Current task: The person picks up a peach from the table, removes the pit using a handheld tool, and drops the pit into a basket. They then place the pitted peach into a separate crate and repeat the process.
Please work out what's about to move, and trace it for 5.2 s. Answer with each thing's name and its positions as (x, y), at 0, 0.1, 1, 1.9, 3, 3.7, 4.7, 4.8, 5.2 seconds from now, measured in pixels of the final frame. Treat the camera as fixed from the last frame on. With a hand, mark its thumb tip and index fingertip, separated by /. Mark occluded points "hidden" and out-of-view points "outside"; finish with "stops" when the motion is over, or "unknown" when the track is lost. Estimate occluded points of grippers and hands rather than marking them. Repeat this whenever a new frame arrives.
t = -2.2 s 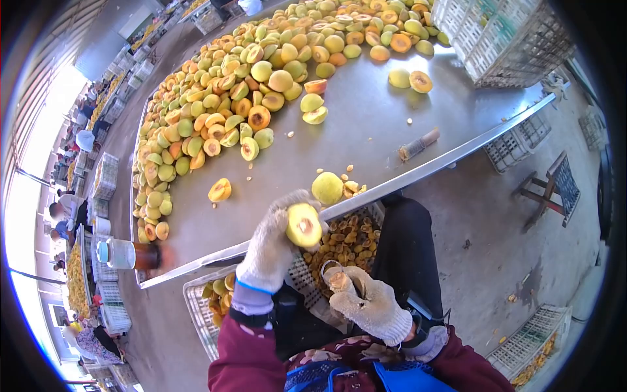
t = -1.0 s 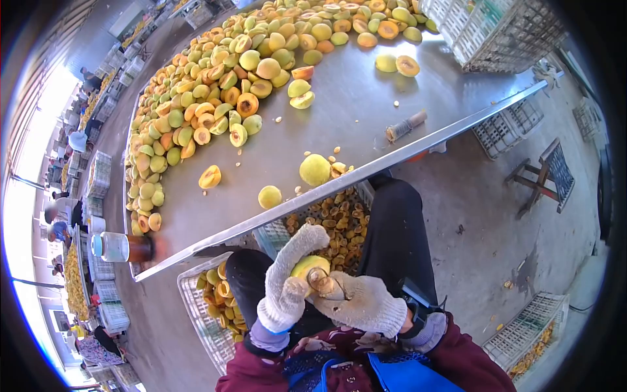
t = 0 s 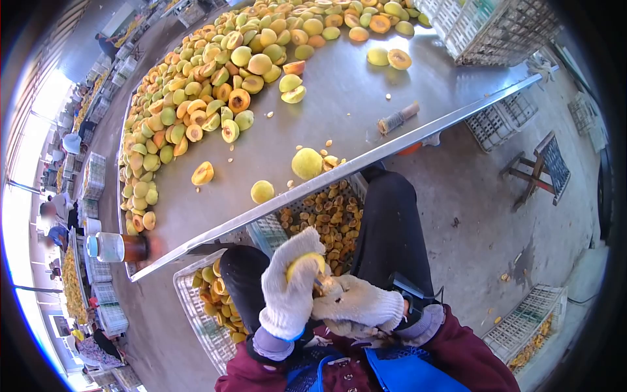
pitting tool with metal loop: (326, 285) (333, 289) hidden (338, 305) (327, 323) (298, 315) (324, 257) (324, 262) (326, 266)
yellow-green peach half: (306, 266) (310, 276) (321, 277) (316, 290) (309, 307) hidden hidden hidden hidden
large yellow peach half: (307, 163) (307, 163) (307, 163) (307, 163) (307, 163) (307, 163) (291, 193) (296, 217) (304, 255)
left hand: (316, 261)/(309, 238) (328, 272)/(320, 246) (348, 272)/(345, 243) (344, 283)/(345, 259) (335, 312)/(340, 277) (246, 311)/(236, 281) (267, 177)/(297, 168) (265, 195)/(307, 189) (279, 224)/(323, 229)
right hand: (313, 308)/(319, 314) (318, 318)/(325, 322) (327, 314)/(329, 323) (328, 334)/(326, 340) (328, 351)/(318, 354) (296, 346)/(301, 347) (320, 278)/(323, 253) (316, 279)/(324, 255) (315, 283)/(335, 266)

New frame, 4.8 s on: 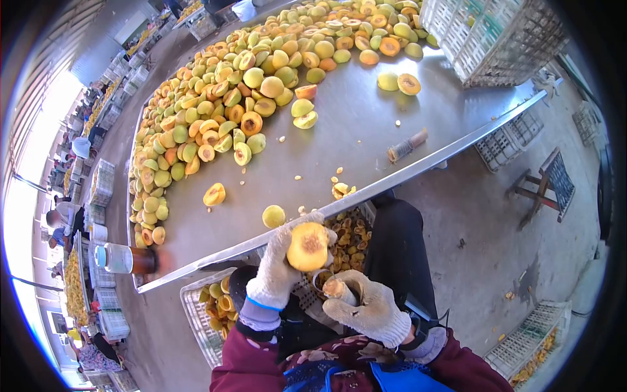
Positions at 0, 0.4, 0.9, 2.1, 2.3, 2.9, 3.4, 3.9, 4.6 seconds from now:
pitting tool with metal loop: (333, 288) (334, 292) (336, 296) (325, 326) (322, 331) (316, 303) (329, 296) (325, 300) (350, 287)
large yellow peach half: (308, 247) (316, 283) (318, 288) (314, 330) (324, 314) hidden hidden hidden hidden
small yellow peach half: (273, 217) (273, 217) (273, 217) (273, 217) (273, 217) (273, 217) (313, 270) (305, 289) (309, 284)
left hand: (279, 225)/(319, 218) (293, 255)/(333, 258) (323, 311)/(305, 247) (348, 321)/(346, 294) (297, 303)/(329, 288) (268, 222)/(254, 211) (323, 282)/(321, 248) (280, 269)/(316, 267) (309, 282)/(319, 254)
right hand: (325, 304)/(333, 281) (324, 308)/(343, 292) (326, 313)/(344, 300) (341, 333)/(335, 356) (333, 340)/(333, 364) (306, 321)/(322, 307) (315, 308)/(335, 298) (313, 315)/(333, 302) (331, 302)/(337, 288)

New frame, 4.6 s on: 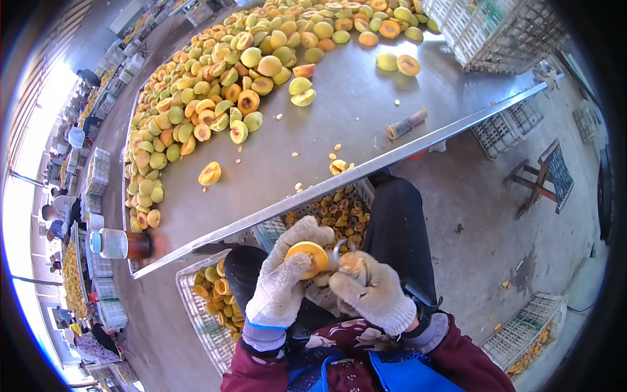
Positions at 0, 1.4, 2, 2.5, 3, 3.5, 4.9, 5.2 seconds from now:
pitting tool with metal loop: (349, 264) (325, 284) (339, 303) (324, 273) (308, 272) (320, 277) (333, 286) (327, 285)
small yellow peach half: (307, 260) (314, 273) hidden hidden hidden hidden hidden hidden
orange peach half: (210, 173) (210, 173) (210, 173) (210, 173) (221, 171) (265, 242) (295, 270) (304, 274)
left hand: (307, 256)/(317, 228) (287, 269)/(315, 243) (325, 292)/(353, 278) (206, 266)/(200, 262) (228, 172)/(208, 166) (274, 240)/(267, 219) (297, 268)/(304, 246) (287, 271)/(301, 246)
right hand: (330, 280)/(335, 265) (314, 301)/(322, 299) (348, 319)/(344, 346) (326, 295)/(317, 310) (300, 287)/(310, 296) (307, 294)/(321, 280) (320, 300)/(323, 287) (311, 301)/(326, 291)

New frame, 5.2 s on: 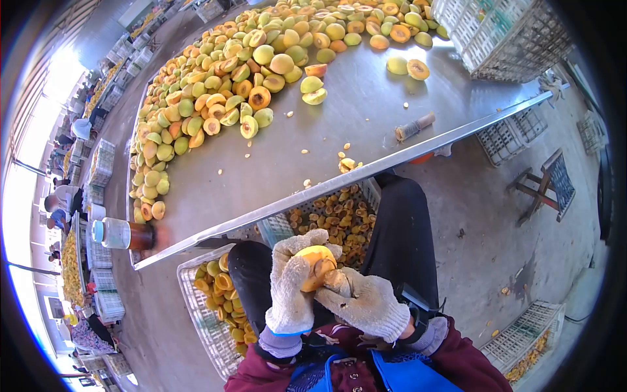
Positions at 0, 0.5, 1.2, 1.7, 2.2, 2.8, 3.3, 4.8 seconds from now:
pitting tool with metal loop: (334, 279) (342, 284) hidden hidden hidden hidden hidden (349, 132)
orange peach half: (315, 266) (330, 263) hidden hidden hidden (350, 272) hidden hidden
left hand: (298, 262)/(311, 239) (329, 265)/(330, 236) (371, 273)/(368, 238) (356, 271)/(357, 247) (357, 258)/(353, 238) (352, 254)/(357, 241) (352, 262)/(355, 244) (260, 148)/(256, 127)
right hand: (318, 295)/(332, 286) (331, 301)/(333, 317) (357, 307)/(353, 322) (358, 298)/(351, 322) (352, 296)/(344, 321) (340, 302)/(338, 323) (350, 295)/(346, 322) (334, 139)/(340, 138)

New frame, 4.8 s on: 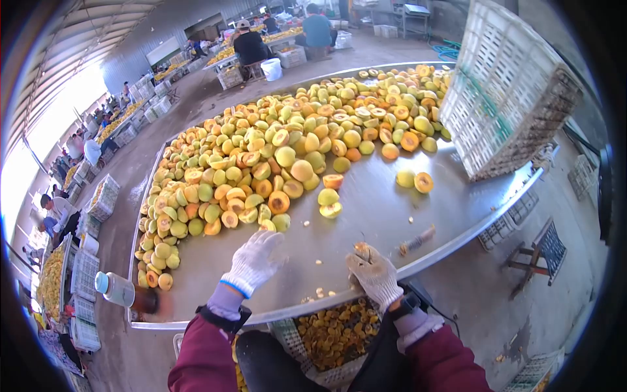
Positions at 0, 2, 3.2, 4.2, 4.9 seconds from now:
bunch of peach halves: hidden (257, 248) (302, 247) (274, 265) (283, 259)
left hand: (281, 258)/(279, 239) (196, 206)/(184, 198) (318, 214)/(314, 198) (328, 254)/(326, 233) (220, 299)/(204, 284)
right hand: (349, 259)/(352, 255) (348, 254)/(356, 258) (345, 261)/(354, 253) (347, 250)/(350, 250) (348, 245)/(348, 245)

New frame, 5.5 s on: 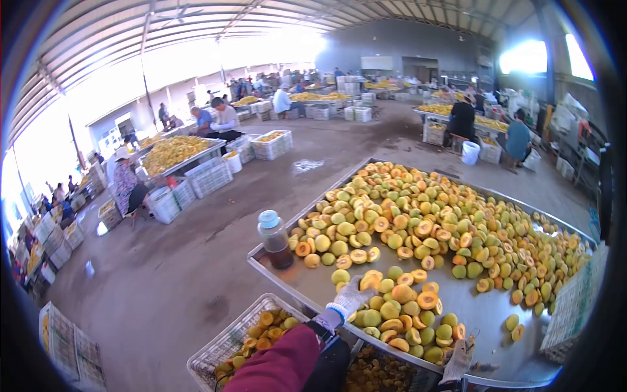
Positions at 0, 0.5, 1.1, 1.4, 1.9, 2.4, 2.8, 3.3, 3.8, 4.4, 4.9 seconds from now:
pitting tool with metal loop: (469, 343) (410, 370) (371, 391) outside outside (392, 382) (395, 385) (396, 380) (395, 384) (396, 387) outside
orange-fleshed peach half: hidden (361, 338) (372, 377) (393, 380) (406, 374) hidden hidden hidden hidden hidden hidden
yellow-orange peach half: hidden hidden (393, 310) (393, 310) (393, 310) (393, 310) (396, 301) (407, 362) (407, 372) (416, 373) (406, 377)
left hand: (373, 291)/(364, 280) (361, 331)/(371, 325) (363, 355)/(387, 361) (390, 364)/(402, 361) (411, 350)/(418, 362) (383, 330)/(382, 317) (394, 326)/(393, 311) (410, 349)/(415, 344) (400, 356)/(413, 355) (412, 357)/(422, 359) (422, 380)/(428, 375)
right hand: (464, 340)/(463, 341) (394, 380)/(402, 369) outside outside outside outside outside (385, 383)/(389, 387) (383, 387)/(386, 388) (381, 389)/outside outside

